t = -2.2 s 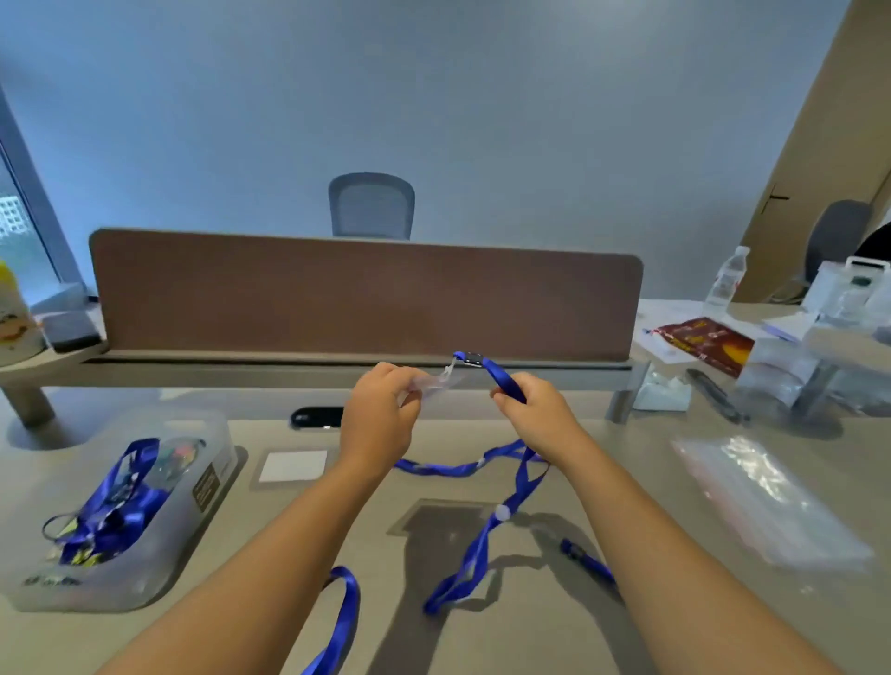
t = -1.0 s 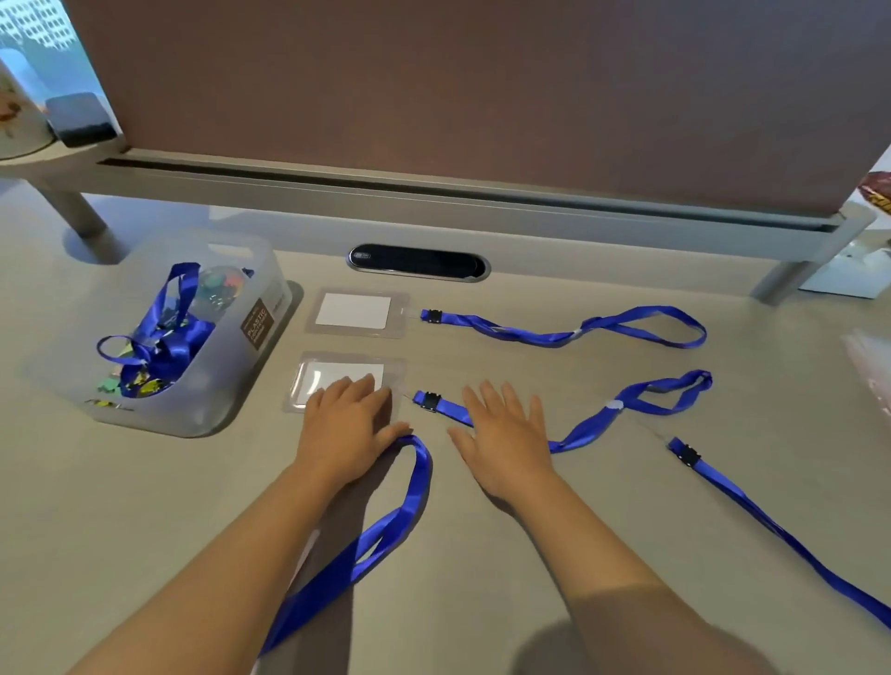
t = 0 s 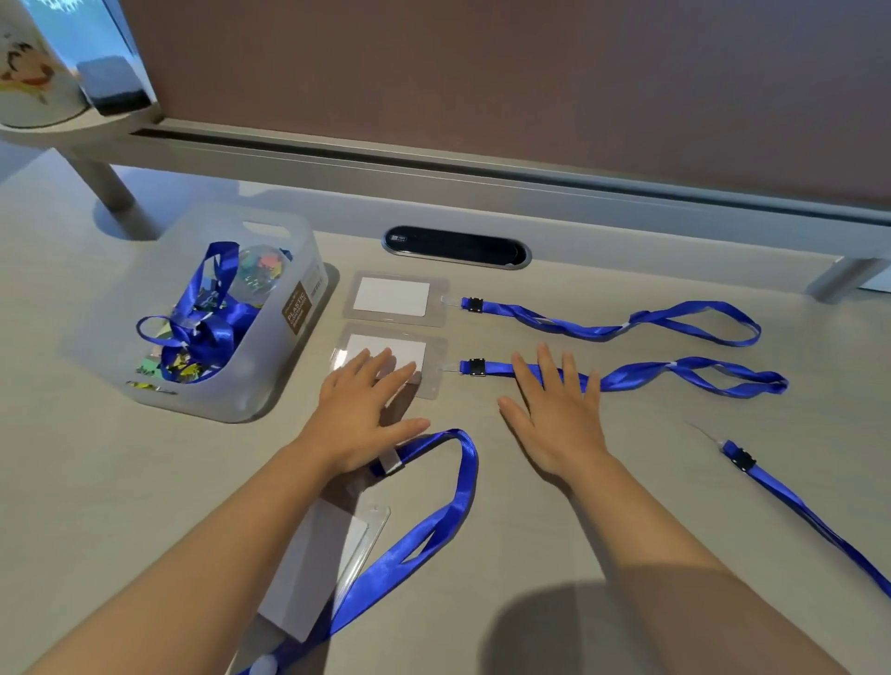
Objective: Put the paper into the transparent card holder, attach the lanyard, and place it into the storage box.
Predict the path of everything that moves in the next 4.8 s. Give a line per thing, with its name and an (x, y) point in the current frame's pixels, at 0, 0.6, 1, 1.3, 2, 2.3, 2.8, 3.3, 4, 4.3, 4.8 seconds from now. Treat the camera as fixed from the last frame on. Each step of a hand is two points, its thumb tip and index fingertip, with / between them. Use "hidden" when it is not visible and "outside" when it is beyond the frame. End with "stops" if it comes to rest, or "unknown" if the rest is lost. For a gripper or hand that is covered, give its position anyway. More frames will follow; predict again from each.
transparent card holder with white paper: (322, 568) (358, 521) (392, 489) (390, 474) (388, 436) (406, 424) (394, 403) (391, 399) (396, 376) (416, 367) (419, 374)
blue lanyard with white buckle: (404, 554) (404, 580) (435, 569) (435, 572) (449, 625) (452, 627) (439, 600) (420, 595) (448, 586) (455, 537) (477, 500)
left hand: (428, 418)/(416, 354) (394, 495)/(375, 446) (408, 489)/(380, 445) (413, 479)/(387, 430) (443, 435)/(440, 387) (452, 423)/(432, 397) (426, 381)/(425, 389) (406, 379)/(415, 394) (421, 371)/(423, 367) (431, 358)/(434, 354) (441, 366)/(448, 356)
right hand: (501, 390)/(516, 348) (457, 417)/(455, 421) (506, 421)/(496, 429) (471, 445)/(462, 394) (457, 423)/(445, 428) (447, 417)/(432, 423) (437, 386)/(424, 388) (425, 385)/(415, 388) (466, 375)/(469, 399) (479, 360)/(477, 368) (520, 364)/(530, 313)

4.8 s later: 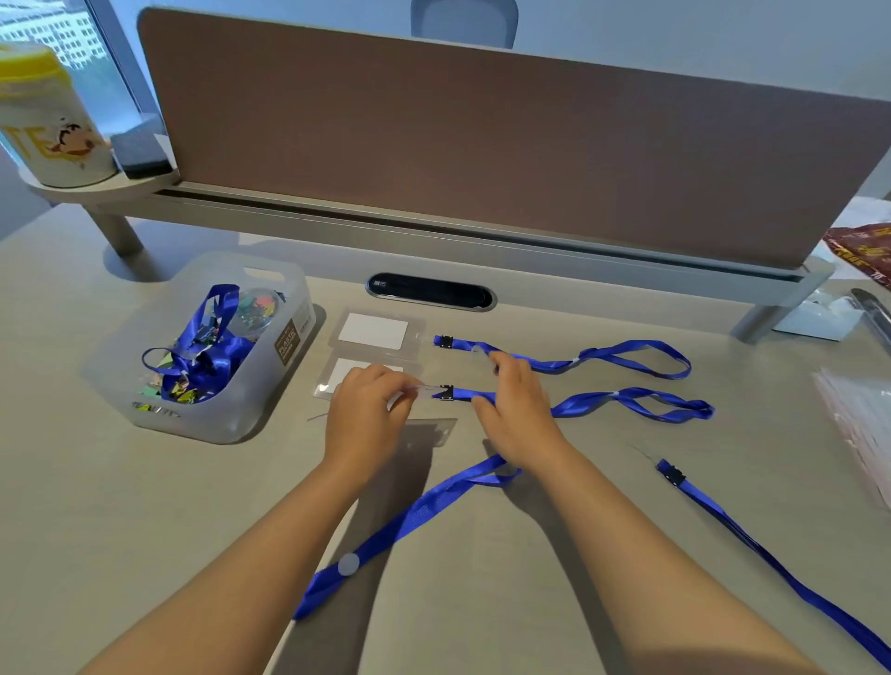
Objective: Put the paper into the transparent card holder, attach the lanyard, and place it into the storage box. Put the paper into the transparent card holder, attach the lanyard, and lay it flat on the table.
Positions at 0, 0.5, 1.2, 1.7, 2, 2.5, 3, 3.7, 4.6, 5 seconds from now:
transparent card holder with white paper: (391, 398) (378, 450) (327, 385) (59, 198) outside (81, 240) (107, 238) (482, 332) (595, 422) (622, 409)
blue lanyard with white buckle: (436, 501) (400, 512) (436, 460) (233, 252) (175, 270) (216, 289) (221, 325) (204, 329) stops
blue lanyard with white round slider: (778, 569) (778, 569) (778, 569) (778, 569) (778, 569) (778, 569) (778, 569) (778, 569) outside outside
left hand: (409, 389)/(416, 381) (395, 448)/(401, 441) (311, 373)/(319, 358) (23, 171)/(48, 166) outside (52, 219)/(70, 213) (85, 218)/(101, 212) (472, 318)/(478, 317) (611, 414)/(613, 409) (616, 382)/(613, 375)
right hand: (477, 389)/(487, 346) (441, 501)/(450, 473) (398, 394)/(391, 408) (164, 167)/(139, 168) (127, 210)/(107, 218) (226, 232)/(218, 236) (195, 265)/(205, 262) (554, 363)/(558, 344) (671, 464)/(661, 468) (672, 413)/(649, 405)

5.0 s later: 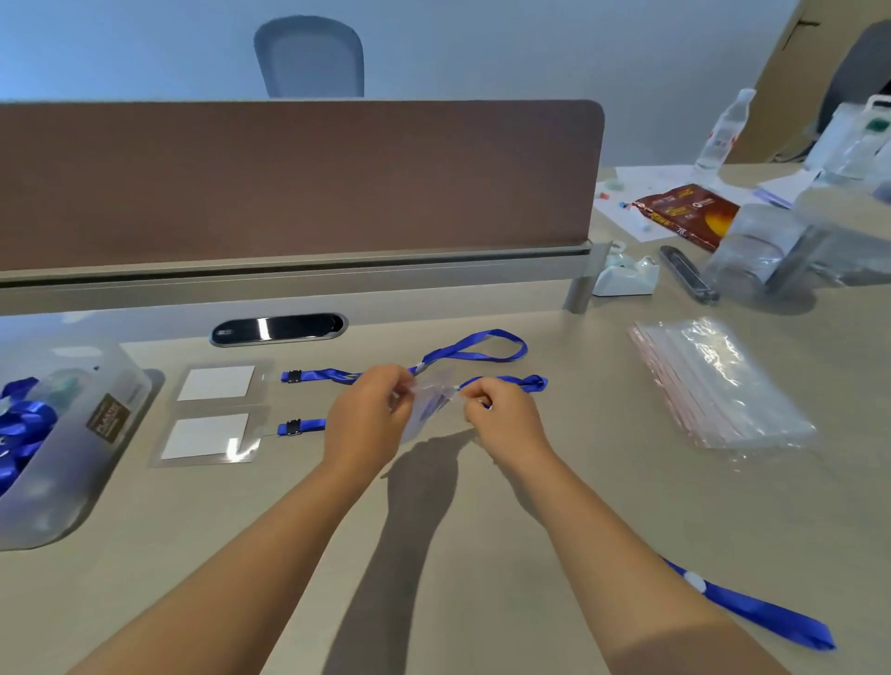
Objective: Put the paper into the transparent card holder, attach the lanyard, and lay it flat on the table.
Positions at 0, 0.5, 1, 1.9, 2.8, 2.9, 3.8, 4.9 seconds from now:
transparent card holder with white paper: (422, 408) (405, 393) (379, 396) (354, 385) (299, 399) (286, 407) (169, 511) (163, 517)
blue lanyard with white round slider: (675, 568) (505, 522) (443, 527) (399, 500) (321, 539) (332, 535) (398, 512) (355, 551)
left hand: (409, 385)/(410, 379) (402, 373)/(397, 367) (373, 376)/(391, 346) (352, 375)/(358, 373) (286, 391)/(302, 385) (262, 402)/(283, 397) (249, 573)/(243, 485) (249, 559)/(210, 493)
right hand: (468, 399)/(456, 397) (437, 381)/(427, 399) (402, 356)/(395, 378) (367, 385)/(353, 389) (334, 389)/(327, 397) (320, 411)/(323, 415) (316, 515)/(341, 459) (367, 504)/(399, 454)

